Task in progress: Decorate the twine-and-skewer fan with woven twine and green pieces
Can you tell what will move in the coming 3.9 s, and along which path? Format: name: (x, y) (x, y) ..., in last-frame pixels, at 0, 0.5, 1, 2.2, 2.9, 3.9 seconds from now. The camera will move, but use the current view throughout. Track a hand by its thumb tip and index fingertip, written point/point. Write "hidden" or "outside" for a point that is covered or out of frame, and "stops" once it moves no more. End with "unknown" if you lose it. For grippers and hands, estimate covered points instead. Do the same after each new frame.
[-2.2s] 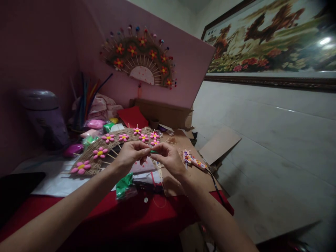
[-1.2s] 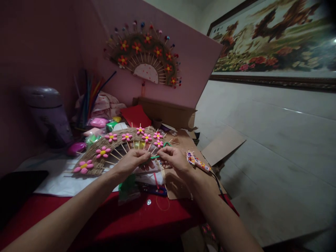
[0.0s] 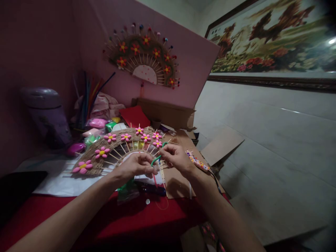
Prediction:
thin green clay strip: (155, 160) (158, 160) (155, 165) (148, 164) (146, 164) (147, 160)
floral-patterned hot glue gun: (195, 161) (195, 161) (195, 161) (192, 160) (201, 138) (161, 133)
left hand: (156, 170)/(157, 166) (156, 162)/(157, 164) (157, 163)/(159, 161) (153, 157)/(151, 161) (152, 157)/(150, 162) (153, 157)/(151, 164)
right hand: (158, 150)/(162, 156) (159, 147)/(157, 157) (154, 156)/(157, 160) (200, 167)/(194, 158) (195, 145)/(197, 148) (157, 137)/(165, 146)

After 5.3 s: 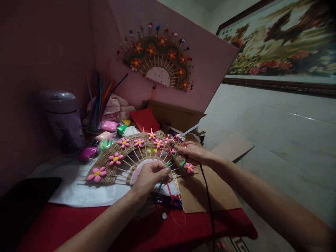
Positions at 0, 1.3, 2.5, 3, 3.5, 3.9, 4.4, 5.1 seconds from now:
floral-patterned hot glue gun: (177, 141) (177, 140) (175, 137) (175, 136) (175, 135) (174, 134) (174, 133) (174, 131)
right hand: (172, 146)/(183, 154) (170, 145)/(183, 153) (169, 141)/(179, 148) (168, 139)/(179, 147) (168, 138)/(179, 146) (167, 137)/(178, 145) (168, 136)/(179, 144) (169, 134)/(177, 143)

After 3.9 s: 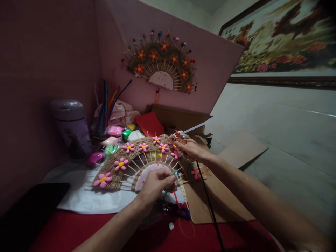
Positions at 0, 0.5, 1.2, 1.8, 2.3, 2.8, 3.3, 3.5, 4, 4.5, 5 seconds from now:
floral-patterned hot glue gun: (180, 138) (179, 136) (179, 135) (195, 136) (205, 121) (210, 118) (216, 115) (188, 133) (179, 137) stops
left hand: (181, 175)/(176, 182) (182, 175)/(176, 184) (184, 178)/(179, 185) (185, 182)/(180, 187) (185, 181)/(179, 187) (184, 183)/(179, 187) (183, 181)/(178, 187) stops
right hand: (172, 141)/(183, 149) (173, 140)/(185, 148) (174, 138)/(182, 147) (192, 139)/(197, 148) (202, 125)/(205, 136) unknown

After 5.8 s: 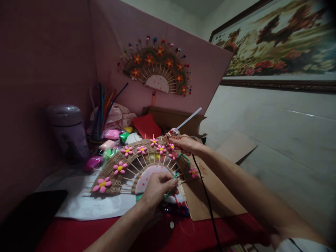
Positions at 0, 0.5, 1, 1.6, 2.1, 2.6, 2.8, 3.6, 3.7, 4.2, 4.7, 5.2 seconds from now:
thin green clay strip: (176, 176) (176, 176) (176, 177) (176, 177) (176, 177) (176, 177) (176, 177) (171, 186) (170, 185) (171, 177) (169, 166) (176, 139)
floral-patterned hot glue gun: (172, 134) (170, 134) (169, 135) (169, 135) (170, 134) (173, 130) (179, 127) (208, 162) (207, 166) (220, 172) (220, 172) hidden
left hand: (182, 178)/(178, 185) (183, 178)/(179, 185) (182, 178)/(178, 185) (183, 178)/(178, 186) (183, 179)/(177, 186) (183, 179)/(178, 186) (183, 179)/(177, 185) (176, 172)/(175, 175) (174, 172)/(173, 173) (169, 168)/(171, 168) (169, 164)/(175, 165) (170, 166)/(169, 165)
right hand: (167, 138)/(177, 146) (167, 139)/(176, 147) (165, 140)/(176, 148) (164, 140)/(175, 148) (165, 139)/(175, 147) (169, 131)/(174, 142) (177, 127)/(177, 136) (209, 167)/(205, 161) (209, 170)/(204, 162) (188, 169)/(187, 174) (165, 170)/(170, 175) (172, 140)/(178, 145)

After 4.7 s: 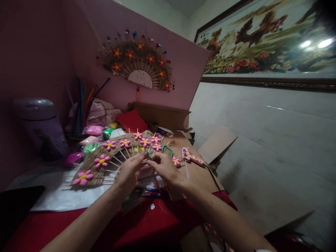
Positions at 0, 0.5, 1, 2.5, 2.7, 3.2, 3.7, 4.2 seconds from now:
thin green clay strip: (149, 155) (156, 131) (151, 130) (150, 132) stops
left hand: (147, 153)/(154, 154) (150, 155)/(150, 155) (142, 148)/(148, 147) (150, 150)/(152, 148) (150, 150)/(153, 147) (149, 149)/(152, 148) (150, 146)/(152, 144) (150, 144)/(152, 143)
right hand: (146, 161)/(151, 165) (152, 132)/(158, 137) (146, 131)/(152, 133) (147, 133)/(150, 135) (147, 132)/(150, 135) (147, 133)/(150, 135) stops

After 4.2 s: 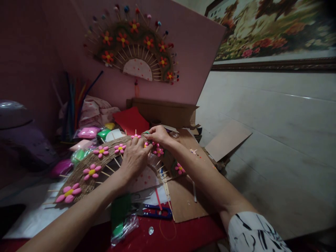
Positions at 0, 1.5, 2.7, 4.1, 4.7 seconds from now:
thin green clay strip: (148, 133) (145, 134) (149, 141) stops
left hand: (149, 150)/(151, 147) (140, 136)/(145, 128) (142, 134)/(146, 134) (141, 140)/(142, 141) (140, 136)/(143, 135)
right hand: (143, 136)/(146, 137) (144, 137)/(146, 138) (157, 142)/(149, 139) (152, 139)/(145, 136) (149, 143)/(144, 139)

